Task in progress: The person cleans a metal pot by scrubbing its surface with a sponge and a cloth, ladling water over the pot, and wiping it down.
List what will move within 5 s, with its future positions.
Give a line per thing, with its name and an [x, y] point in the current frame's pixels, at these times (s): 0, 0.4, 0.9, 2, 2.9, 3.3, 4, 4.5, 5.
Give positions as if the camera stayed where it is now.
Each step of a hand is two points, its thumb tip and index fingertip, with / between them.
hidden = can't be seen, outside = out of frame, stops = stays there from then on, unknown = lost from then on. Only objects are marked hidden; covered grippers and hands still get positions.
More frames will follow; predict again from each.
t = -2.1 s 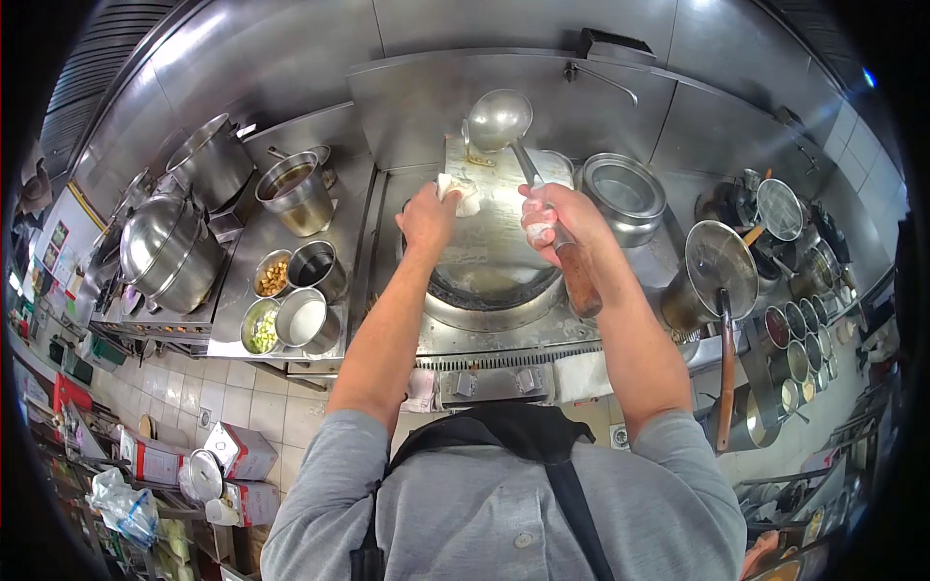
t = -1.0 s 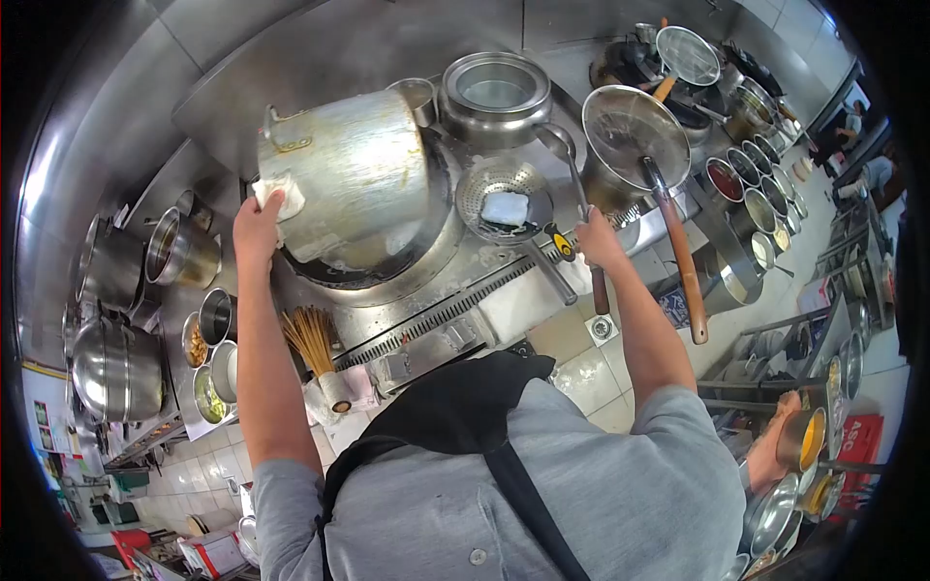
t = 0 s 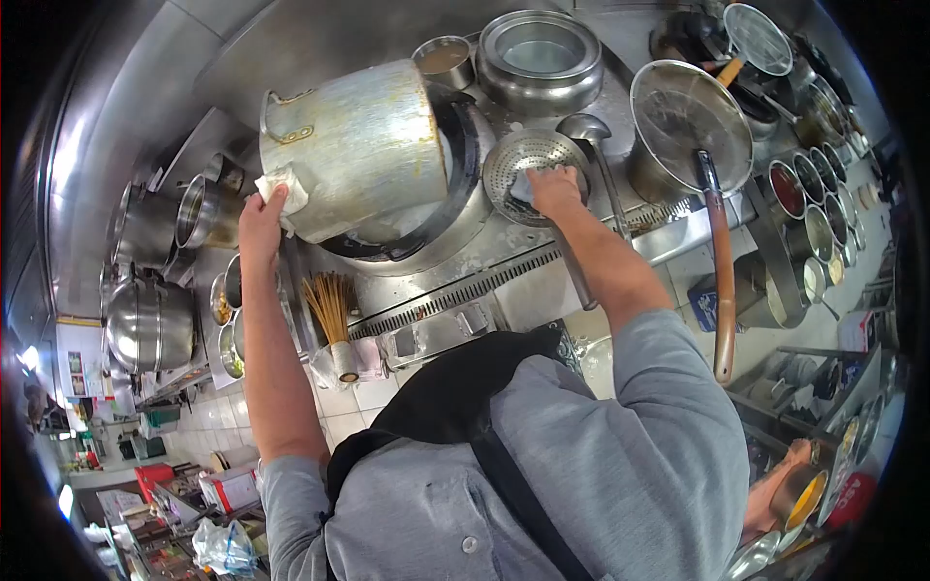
large aluminum stockpot: [353, 148] [354, 148] [353, 148] [348, 149] [327, 175] [317, 177] [331, 173] stops
folded white cloth: [283, 190] [283, 190] [283, 190] [283, 187] [315, 206] [315, 213] [318, 213] stops
pale blue scouring sponge: [526, 186] [542, 157] [525, 184] [507, 122] [328, 106] [307, 132] [333, 98] [334, 112] [317, 140]
left hand: [281, 186]/[284, 192] [282, 185]/[287, 190] [282, 185]/[284, 192] [280, 183]/[284, 182] [304, 210]/[310, 211] [303, 216]/[306, 218] [306, 217]/[307, 219] stops
right hand: [536, 200]/[532, 175] [545, 165]/[546, 146] [534, 209]/[532, 180] [510, 130]/[517, 113] [338, 120]/[331, 101] [322, 131]/[303, 121] [351, 107]/[344, 98] [352, 125]/[336, 114] [338, 125]/[320, 117]

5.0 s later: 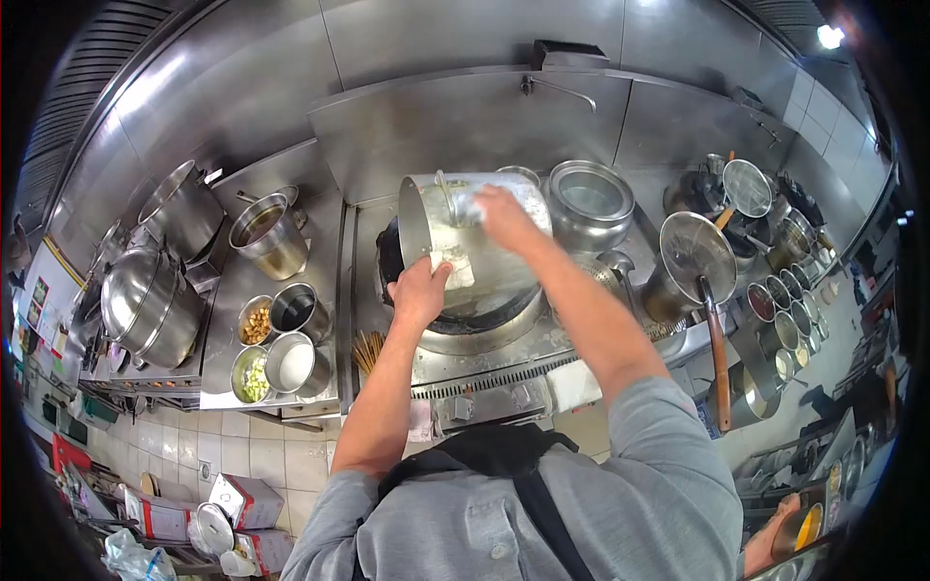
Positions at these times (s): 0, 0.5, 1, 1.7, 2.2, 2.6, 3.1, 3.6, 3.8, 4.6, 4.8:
large aluminum stockpot: [474, 238] [470, 237] [469, 234] [461, 225] [490, 234] [458, 232] [448, 232] [450, 235] stops
pale blue scouring sponge: [469, 208] [451, 195] [476, 195] hidden hidden hidden [408, 204] [403, 180] [406, 195] [410, 209] [410, 211]
right hand: [491, 203]/[478, 192] [476, 196]/[461, 185] [483, 215]/[478, 188] [412, 196]/[414, 191] [409, 208]/[413, 199] [417, 201]/[419, 203] [417, 213]/[420, 213] [414, 188]/[417, 188] [417, 202]/[419, 203] [412, 194]/[414, 192] [420, 219]/[420, 214]

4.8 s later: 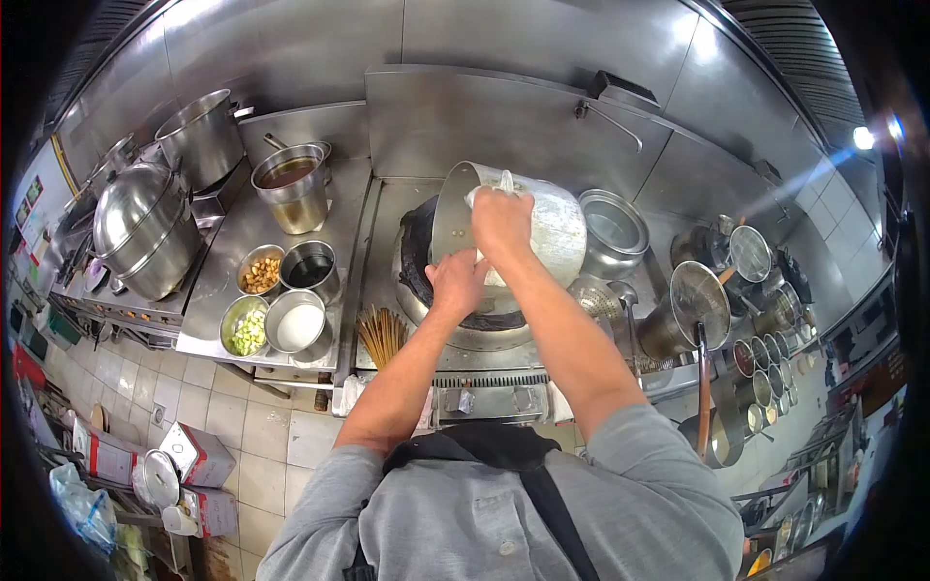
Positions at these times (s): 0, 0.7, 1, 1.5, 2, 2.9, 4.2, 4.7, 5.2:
folded white cloth: [488, 270] [494, 267] [495, 267] [504, 285] [505, 296] [489, 295] [492, 276] [486, 277] [481, 253]
pale blue scouring sponge: [475, 198] [543, 199] [546, 202] [555, 216] [552, 211] [573, 200] [481, 187] [480, 207] [472, 198]
left hand: [487, 263]/[474, 269] [491, 264]/[481, 267] [491, 264]/[480, 269] [501, 281]/[487, 284] [502, 293]/[485, 298] [485, 293]/[470, 297] [486, 275]/[478, 283] [481, 272]/[475, 275] [476, 248]/[468, 257]
right hand: [483, 207]/[483, 203] [548, 223]/[542, 201] [558, 223]/[555, 200] [552, 225]/[557, 208] [553, 217]/[557, 209] [576, 210]/[574, 202] [497, 190]/[478, 183] [496, 204]/[474, 208] [484, 195]/[477, 200]

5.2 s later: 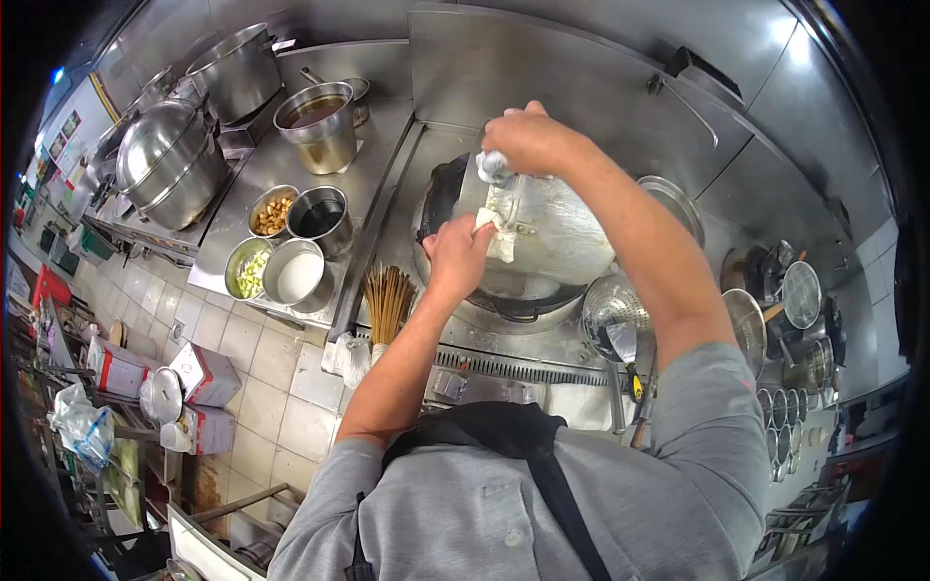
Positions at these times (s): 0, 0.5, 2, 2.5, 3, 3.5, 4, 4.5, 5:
large aluminum stockpot: [538, 221] [536, 219] [541, 218] [547, 222] [552, 221] [547, 218] [548, 221] [556, 225] [554, 225]
folded white cloth: [496, 235] [485, 225] [488, 233] [498, 239] [491, 251] [481, 254] [503, 210] [521, 224] [518, 224]
pale blue scouring sponge: [494, 168] [493, 157] [575, 208] [576, 202] [550, 205] [565, 230] [607, 209] [628, 200] [584, 187]
left hand: [490, 229]/[480, 237] [479, 219]/[469, 225] [482, 228]/[473, 235] [493, 229]/[479, 234] [494, 240]/[478, 249] [475, 243]/[465, 247] [501, 195]/[481, 204] [523, 209]/[496, 210] [519, 209]/[492, 207]
right hand: [508, 168]/[499, 172] [511, 157]/[493, 158] [582, 228]/[581, 208] [575, 215]/[579, 200] [565, 218]/[568, 206] [567, 247]/[574, 232] [597, 226]/[611, 210] [617, 211]/[621, 202] [583, 196]/[586, 189]

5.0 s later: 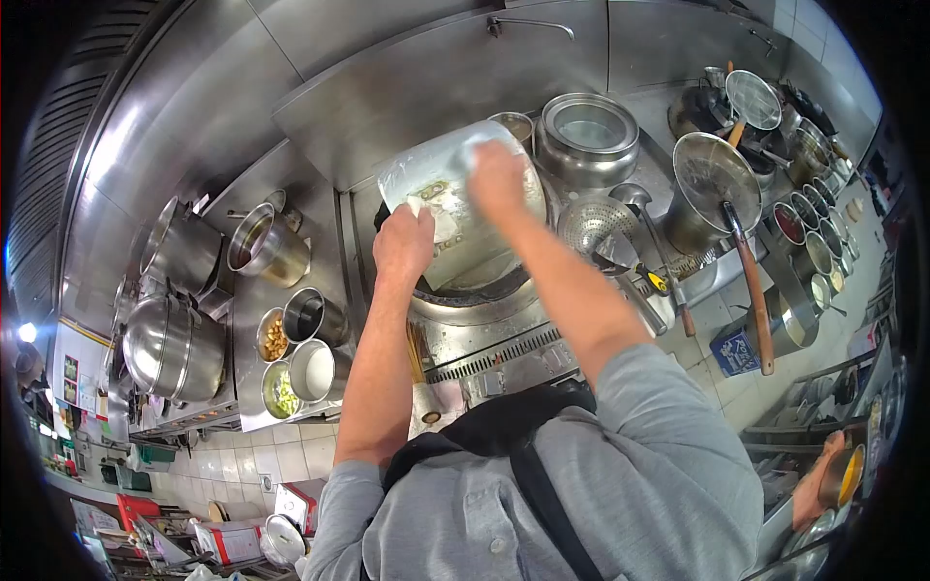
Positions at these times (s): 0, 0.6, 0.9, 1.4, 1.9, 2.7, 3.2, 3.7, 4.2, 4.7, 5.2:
pale blue scouring sponge: [472, 154] [497, 137] [457, 190] [516, 137] [444, 162] [446, 149] [446, 186] [501, 166] [476, 197] [545, 156] [551, 164]
right hand: [476, 162]/[476, 154] [499, 146]/[501, 142] [468, 193]/[468, 183] [511, 149]/[522, 139] [459, 169]/[458, 158] [455, 155]/[455, 146] [465, 190]/[460, 181] [508, 176]/[509, 167] [482, 212]/[480, 200] [533, 175]/[548, 160] [541, 169]/[547, 159]

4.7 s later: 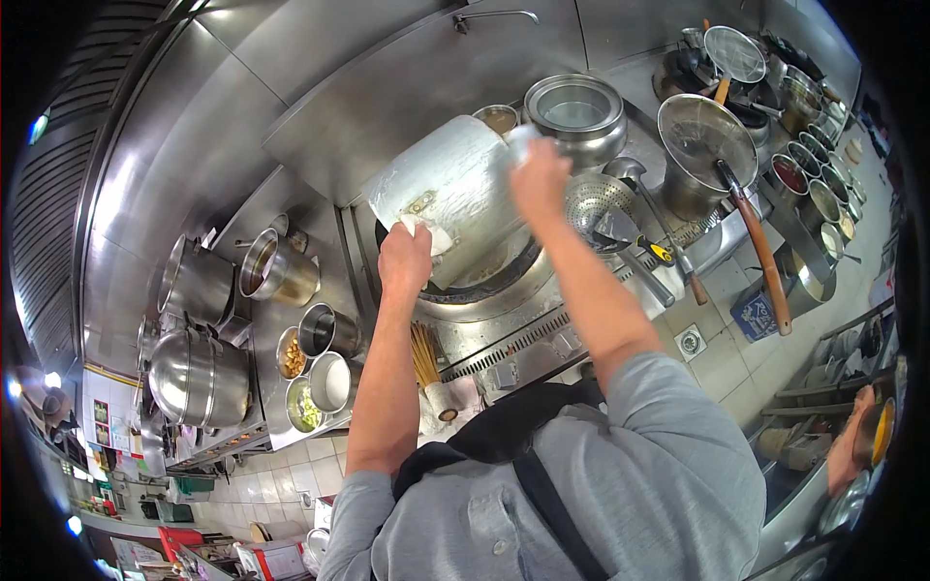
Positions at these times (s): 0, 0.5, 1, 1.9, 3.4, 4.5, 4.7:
pale blue scouring sponge: [520, 142] [529, 149] [507, 150] [499, 132] [546, 161] [491, 196] [486, 201]
right hand: [512, 162]/[524, 146] [519, 156]/[526, 145] [510, 165]/[507, 146] [500, 147]/[503, 143] [546, 153]/[546, 157] [486, 208]/[498, 186] [486, 213]/[494, 189]

